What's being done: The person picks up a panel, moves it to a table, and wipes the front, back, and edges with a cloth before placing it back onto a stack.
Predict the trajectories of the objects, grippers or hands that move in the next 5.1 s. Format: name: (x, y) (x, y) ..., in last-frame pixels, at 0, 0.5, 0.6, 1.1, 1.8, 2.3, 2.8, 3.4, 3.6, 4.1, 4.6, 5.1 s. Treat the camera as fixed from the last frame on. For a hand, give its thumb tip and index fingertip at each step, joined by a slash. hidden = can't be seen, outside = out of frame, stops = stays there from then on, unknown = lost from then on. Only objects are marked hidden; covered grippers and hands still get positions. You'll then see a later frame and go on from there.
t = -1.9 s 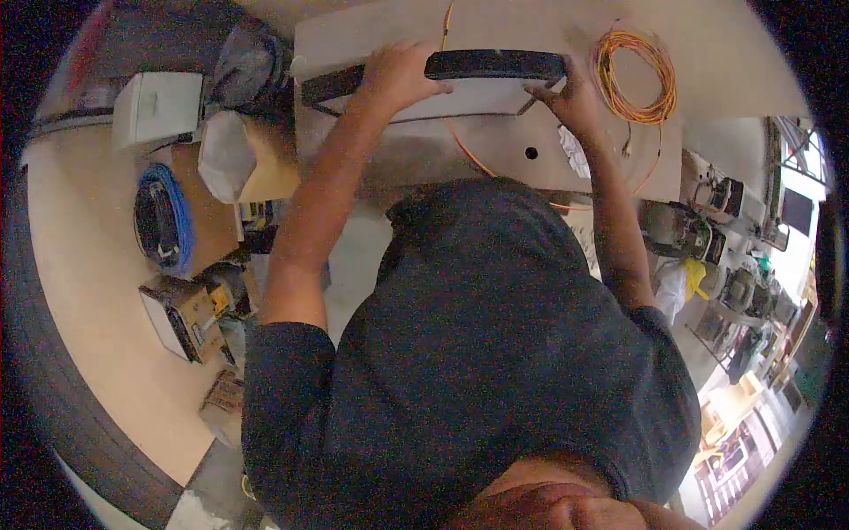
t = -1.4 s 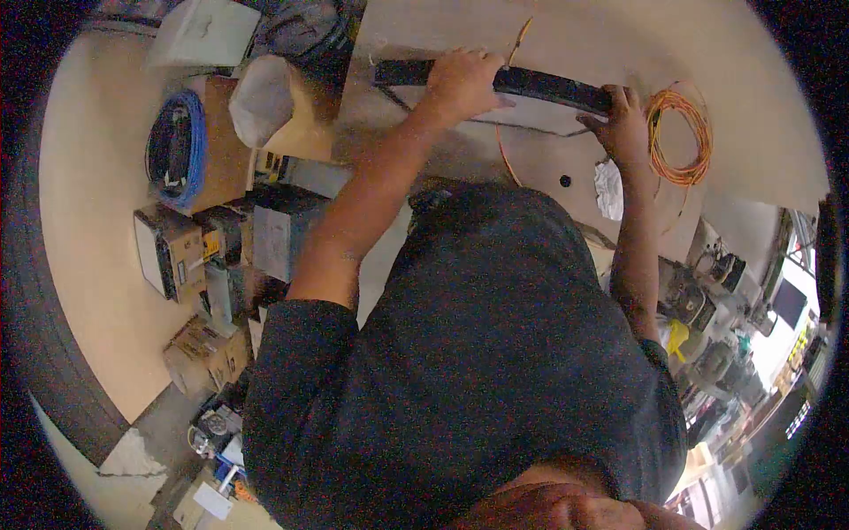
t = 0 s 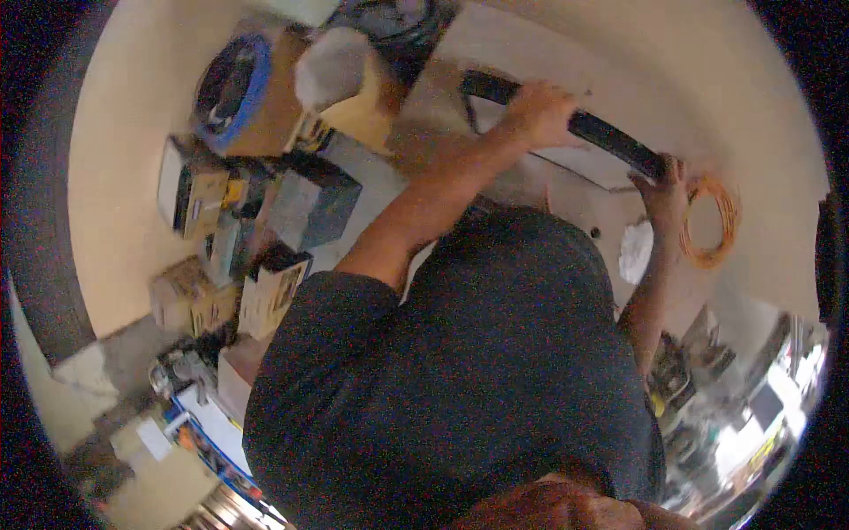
white panel with black frame: (564, 132) (565, 139) (567, 140) (568, 142) (567, 132) (585, 137) (602, 140) (591, 123) (591, 128) (578, 139) (571, 133) (605, 130)
orange extension cord: (707, 223) (707, 223) (707, 223) (707, 223) (707, 223) (707, 223) (708, 239) (708, 228) (708, 231) (696, 243) (695, 243) (706, 227)
left hand: (582, 148)/(573, 106) (591, 152)/(581, 105) (588, 155)/(576, 110) (589, 159)/(576, 118) (614, 167)/(615, 139) (626, 165)/(621, 132) (615, 139)/(614, 98) (586, 125)/(602, 132) (582, 137)/(596, 146) (548, 131)/(577, 109) (571, 125)/(555, 63) (581, 121)/(619, 83)
right hand: (637, 175)/(657, 155) (641, 176)/(662, 160) (640, 176)/(662, 161) (641, 176)/(663, 161) (644, 177)/(665, 160) (607, 228)/(624, 221) (563, 234)/(567, 224) (626, 245)/(627, 252) (617, 241)/(618, 245) stops

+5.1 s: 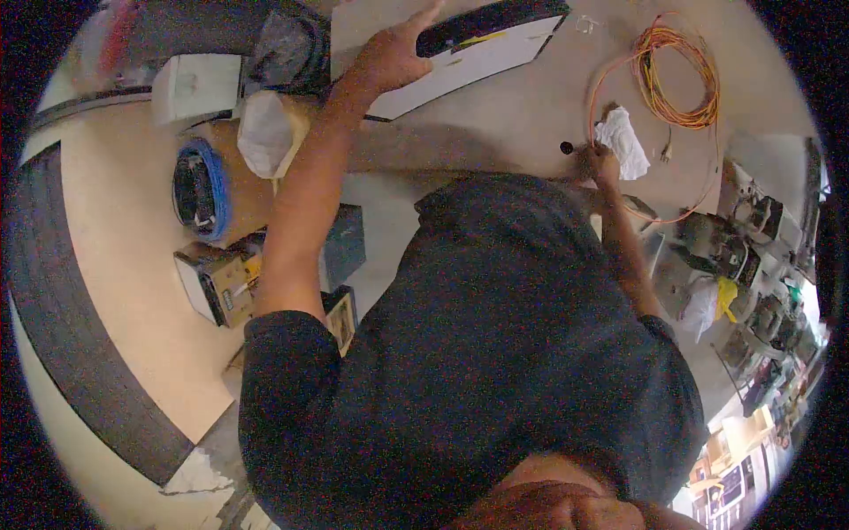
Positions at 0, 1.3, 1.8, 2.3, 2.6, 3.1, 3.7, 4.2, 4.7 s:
white panel with black frame: (462, 53) (442, 59) (448, 61) (453, 64) (439, 73) (433, 65) (443, 78) (455, 83) (431, 90)
left hand: (433, 62)/(440, 1) (441, 66)/(414, 36) (444, 64)/(431, 44) (391, 99)/(370, 74) (369, 130)/(330, 112) (362, 118)/(331, 104) (364, 120)/(339, 101) (408, 102)/(380, 71) (424, 103)/(412, 86)
right hand: (584, 147)/(589, 149) (554, 66)/(564, 53) (527, 28)/outside (533, 11)/outside (535, 9)/outside (539, 17)/outside (563, 26)/(563, 3) (551, 58)/(547, 22) (470, 69)/(471, 42)

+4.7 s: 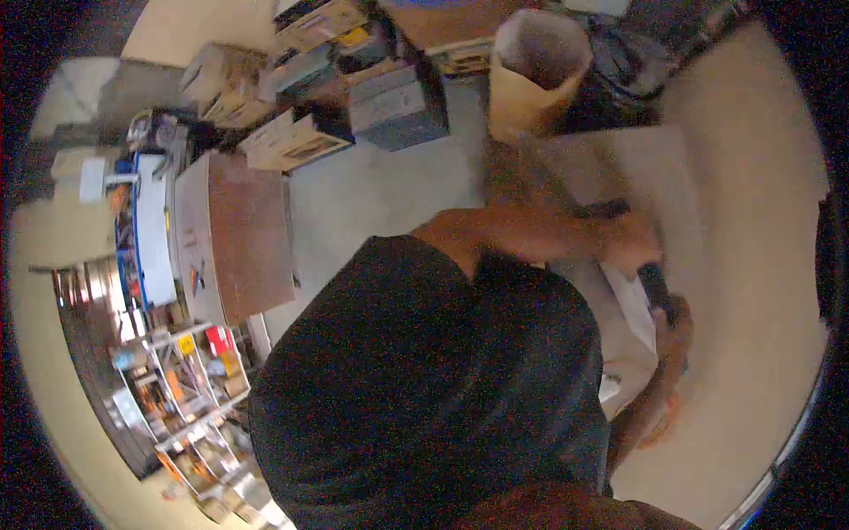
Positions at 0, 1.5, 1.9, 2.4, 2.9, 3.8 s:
white panel with black frame: (637, 272) (624, 282) (532, 152) (394, 39) outside outside
left hand: (631, 275)/(642, 259) (609, 276)/(622, 264) (434, 137)/(417, 112) (324, 225)/(317, 225) (295, 219)/(292, 222) (246, 167)/(246, 173)
right hand: (654, 307)/(671, 298) (639, 328)/(651, 315) (581, 198)/(594, 180) (442, 41)/(446, 41) outside outside

